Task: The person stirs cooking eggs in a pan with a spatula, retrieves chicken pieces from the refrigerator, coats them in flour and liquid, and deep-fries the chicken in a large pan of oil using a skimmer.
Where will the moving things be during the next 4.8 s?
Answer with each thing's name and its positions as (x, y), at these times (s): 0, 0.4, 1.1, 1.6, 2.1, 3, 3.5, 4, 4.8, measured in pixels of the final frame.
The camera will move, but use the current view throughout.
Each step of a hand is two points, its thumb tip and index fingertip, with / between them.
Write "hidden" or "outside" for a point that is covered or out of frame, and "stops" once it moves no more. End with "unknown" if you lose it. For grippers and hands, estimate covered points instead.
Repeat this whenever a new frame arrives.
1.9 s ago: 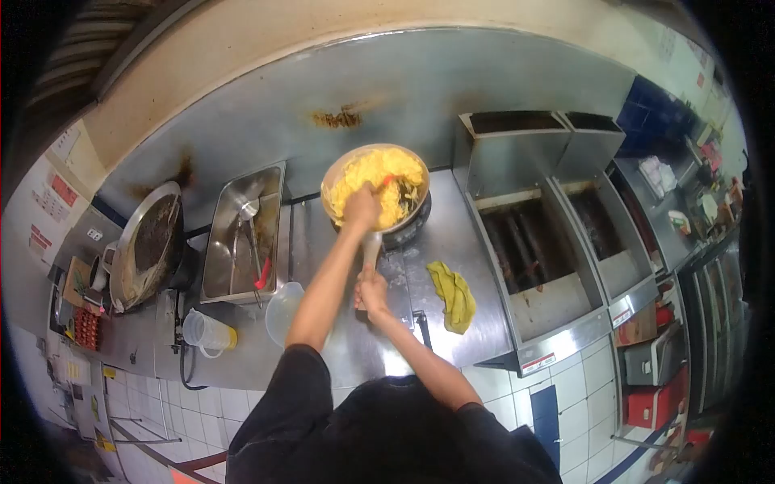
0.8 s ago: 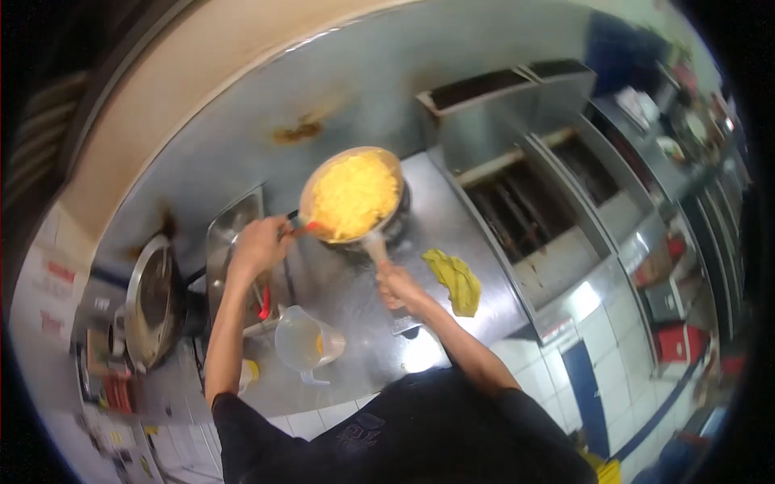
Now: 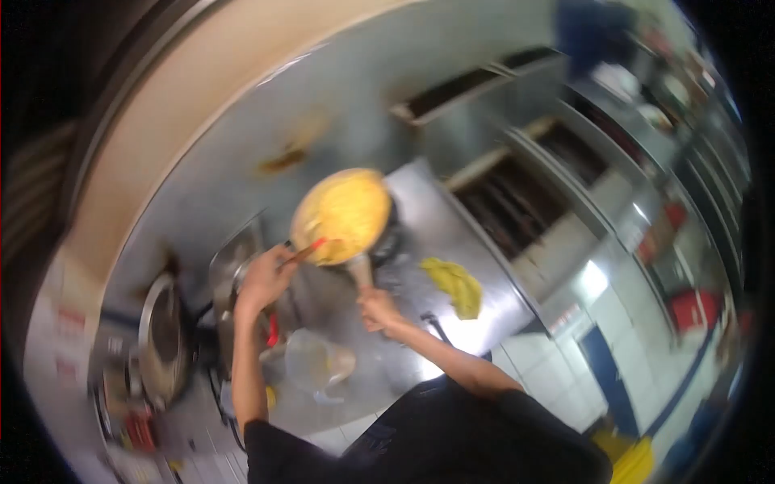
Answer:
frying pan of scrambled eggs: (341, 217) (335, 214) (335, 216) (336, 215) (332, 218) stops
red spatula with wooden handle: (308, 250) (308, 218) (301, 254) (324, 199) (297, 246) (295, 231) (313, 205) (309, 192) (335, 221)
left hand: (293, 267)/(289, 258) (304, 232)/(303, 225) (302, 274)/(303, 263) (321, 226)/(325, 209) (308, 267)/(307, 262) (296, 255)/(294, 241) (298, 230)/(301, 214) (293, 202)/(292, 203) (325, 236)/(324, 230)
right hand: (359, 293)/(359, 301) (356, 287)/(355, 304) (342, 293)/(337, 309) (348, 293)/(343, 309) (334, 295)/(327, 310) (351, 290)/(347, 307) (377, 275)/(378, 294) (377, 272)/(383, 291) (383, 271)/(387, 290)

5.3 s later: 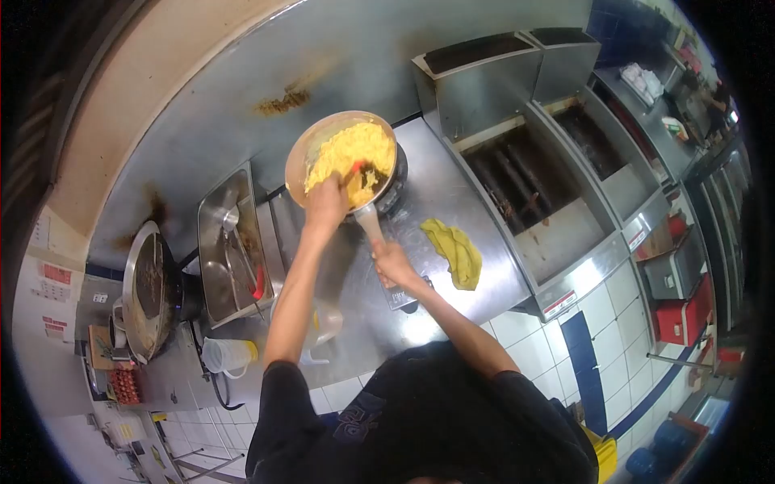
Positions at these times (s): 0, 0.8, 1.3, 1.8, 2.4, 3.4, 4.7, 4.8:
red spatula with wooden handle: (352, 173) (342, 156) (313, 200) (331, 187) (330, 156) (348, 170) (310, 171) (328, 157)
left hand: (343, 185)/(340, 183) (334, 167)/(328, 164) (302, 215)/(300, 207) (320, 196)/(315, 194) (316, 159)/(315, 163) (339, 184)/(332, 177) (307, 176)/(296, 183) (328, 169)/(317, 173)

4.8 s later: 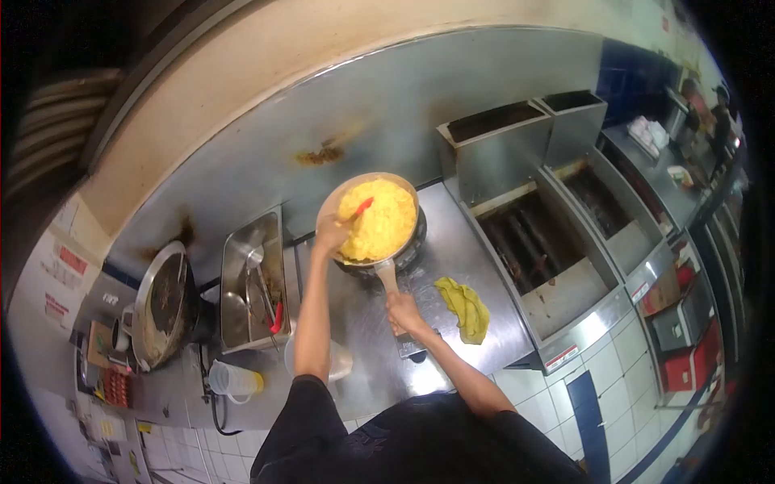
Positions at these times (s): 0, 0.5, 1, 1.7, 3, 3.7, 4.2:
frying pan of scrambled eggs: (368, 219) (370, 219) (371, 220) (372, 222) (368, 215) (348, 211) (343, 218)
red spatula with wooden handle: (357, 212) (374, 226) (378, 234) (352, 242) (356, 205) (362, 194) (353, 239)
left hand: (357, 223)/(346, 226) (363, 238)/(361, 233) (370, 245)/(364, 242) (342, 251)/(335, 248) (339, 223)/(340, 215) (345, 198)/(344, 199) (342, 248)/(341, 242)
right hand: (388, 291)/(388, 307) (395, 286)/(396, 303) (391, 290)/(391, 307) (398, 288)/(398, 304) (391, 290)/(389, 306) (393, 286)/(394, 304) (406, 282)/(409, 299)

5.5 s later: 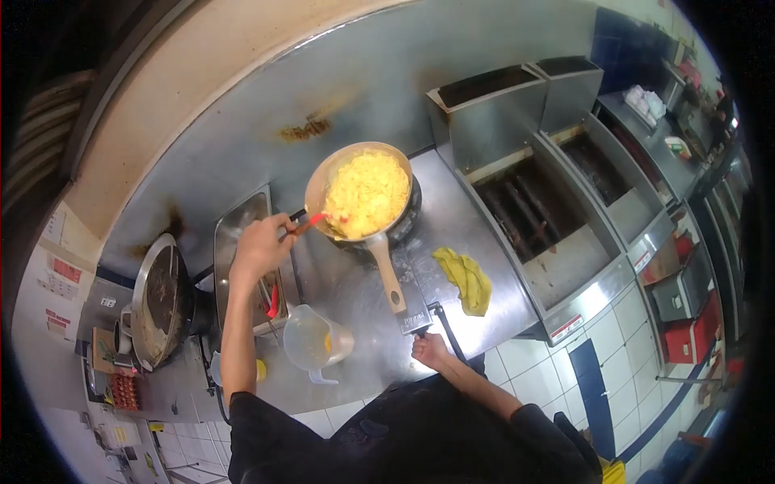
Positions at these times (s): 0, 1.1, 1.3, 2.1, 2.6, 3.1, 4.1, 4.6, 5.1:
frying pan of scrambled eggs: (358, 191) (330, 198) (323, 201) (310, 206) (333, 206) (360, 208) hidden hidden hidden
red spatula with wooden handle: (304, 225) (325, 223) (341, 190) (331, 213) (322, 225) (348, 214) hidden hidden hidden
left hand: (292, 238)/(289, 230) (319, 234)/(315, 230) (343, 195)/(339, 195) (321, 226)/(320, 220) (314, 235)/(309, 226) (332, 226)/(328, 219) (620, 452)/(624, 448) (673, 393)/(669, 391) (682, 397)/(681, 394)
right hand: (423, 329)/(418, 338) (377, 261)/(371, 278) (373, 263)/(368, 279) (365, 265)/(361, 282) (365, 268)/(362, 283) (374, 274)/(367, 286) (633, 459)/(630, 456) (597, 455)/(594, 452) (621, 482)/(622, 478)

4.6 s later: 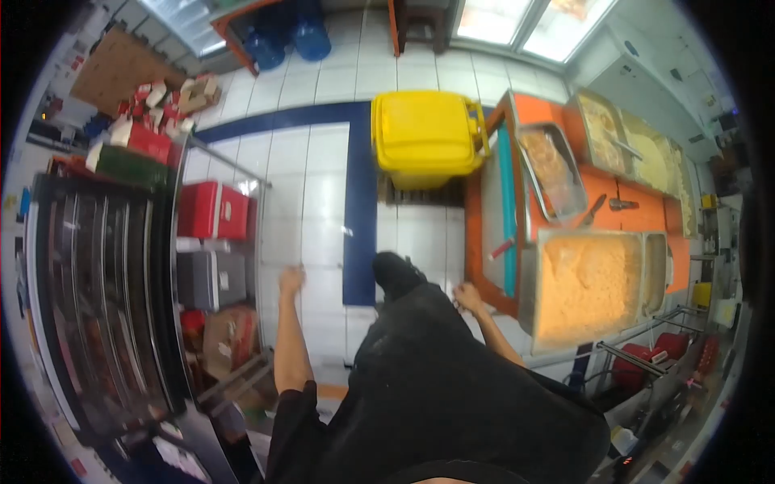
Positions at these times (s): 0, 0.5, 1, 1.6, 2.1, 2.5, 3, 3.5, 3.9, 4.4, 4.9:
small steel tray: (552, 172) (552, 172) (552, 172) (552, 172) (552, 172) (550, 150) (540, 128) (548, 99) stops
clear plastic bag of raw chicken: (546, 165) (546, 165) (546, 165) (546, 165) (546, 165) (546, 165) (534, 128) (525, 110) (536, 96) (552, 91) (547, 98)
black-handled kitchen knife: (592, 212) (592, 212) (592, 212) (592, 212) (592, 212) (592, 212) (592, 212) (592, 212) (588, 199) (618, 108) (578, 64)
left hand: (298, 264)/(302, 268) (271, 217)/(273, 224) (323, 30)/(321, 34) outside (506, 1)/(504, 3) (586, 32)/(587, 35) (591, 91)/(590, 100) (614, 147)/(612, 152) (604, 174)/(602, 183) (626, 93)/(620, 95) (584, 45)/(584, 49)
right hand: (453, 291)/(453, 296) (402, 155)/(399, 159) (417, 44)/(419, 52) outside (505, 51)/(503, 52) (538, 97)/(528, 104) (531, 109)/(520, 113) (559, 113)/(551, 116) (561, 87)/(561, 94) (572, 63)/(575, 67) (570, 65)/(568, 71)

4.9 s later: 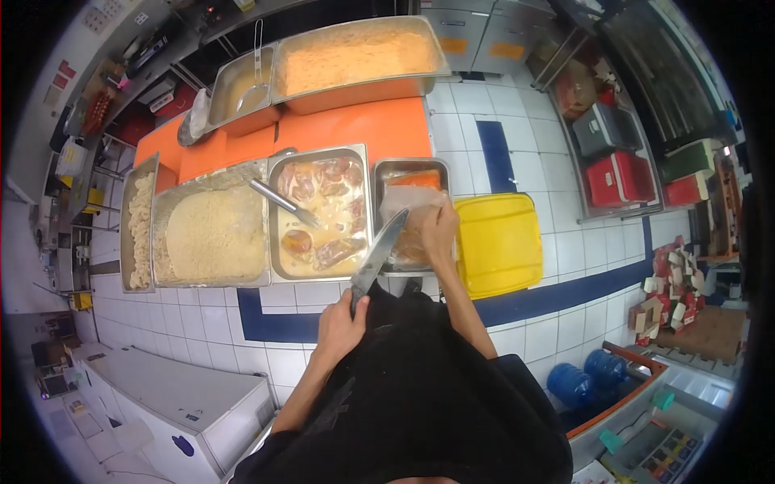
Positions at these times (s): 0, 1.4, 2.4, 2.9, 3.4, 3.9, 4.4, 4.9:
clear plastic bag of raw chicken: (413, 220) (417, 226) (398, 205) (425, 203) (420, 199) (421, 199) (420, 195) (414, 196)
black-handled kitchen knife: (377, 258) (413, 195) (378, 182) (412, 144) (380, 223) (409, 212) (400, 213) (385, 191)
left hand: (364, 296)/(353, 299) (411, 242)/(399, 226) (390, 228)/(382, 224) (422, 191)/(414, 182) (363, 262)/(351, 265) (396, 246)/(382, 255) (388, 245)/(373, 253) (384, 204)/(374, 208)
right hand: (434, 201)/(432, 199) (419, 273)/(409, 257) (441, 175)/(440, 177) (442, 196)/(445, 195) (447, 182)/(451, 181) (445, 174)/(443, 167) (439, 174)/(435, 167) (428, 185)/(420, 197)

